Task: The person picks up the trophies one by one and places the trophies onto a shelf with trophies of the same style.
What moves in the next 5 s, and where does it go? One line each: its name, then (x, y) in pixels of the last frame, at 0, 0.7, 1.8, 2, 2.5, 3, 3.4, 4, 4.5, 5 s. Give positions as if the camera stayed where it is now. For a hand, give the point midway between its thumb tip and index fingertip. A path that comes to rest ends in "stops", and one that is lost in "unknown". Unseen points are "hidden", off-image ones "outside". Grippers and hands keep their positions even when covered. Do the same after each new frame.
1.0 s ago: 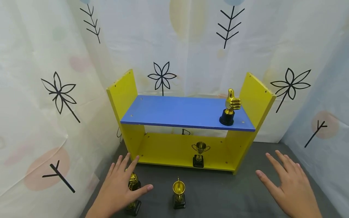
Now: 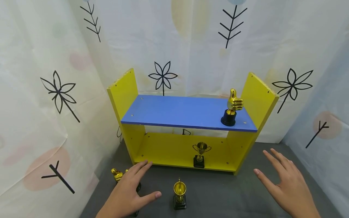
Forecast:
left hand: (155, 177) (166, 181) (172, 190) (173, 190) (174, 189) stops
right hand: (259, 161) (259, 158) (254, 160) (253, 161) (255, 158) (264, 155) (268, 152) (268, 150) (266, 148) (265, 145)

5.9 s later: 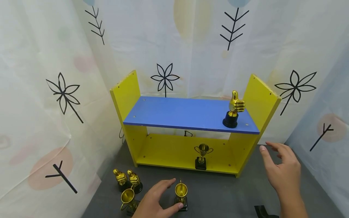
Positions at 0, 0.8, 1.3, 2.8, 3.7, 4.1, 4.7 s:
right hand: (264, 145) (263, 141) (263, 138) (259, 120) (254, 123) stops

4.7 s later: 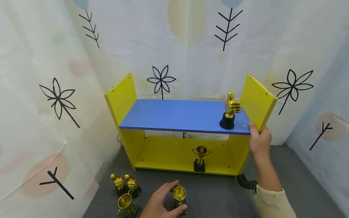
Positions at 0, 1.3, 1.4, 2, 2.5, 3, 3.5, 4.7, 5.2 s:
gold cup trophy with black base: (179, 199) (179, 199) (179, 199) (180, 198) (180, 197) (179, 194) (178, 190) (178, 185) (177, 180)
left hand: (183, 193) (183, 193) (182, 192) (182, 191) (182, 191) (181, 188) (180, 184) (180, 180) (179, 174)

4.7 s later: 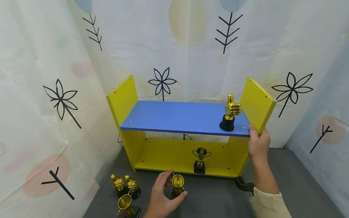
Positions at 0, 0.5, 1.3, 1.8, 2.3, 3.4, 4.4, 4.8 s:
gold cup trophy with black base: (178, 186) (177, 181) (178, 175) (177, 173) (176, 170) (177, 166) (176, 163) (176, 162)
left hand: (180, 181) (179, 175) (179, 170) (179, 168) (178, 165) (178, 161) (178, 158) (178, 157)

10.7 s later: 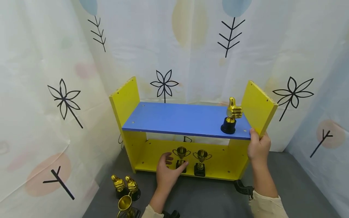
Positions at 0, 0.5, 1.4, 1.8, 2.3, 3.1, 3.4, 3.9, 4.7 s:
left hand: (179, 158) (178, 162) (174, 167) (174, 169) (173, 169) (170, 176) (167, 178) (162, 179) (155, 182)

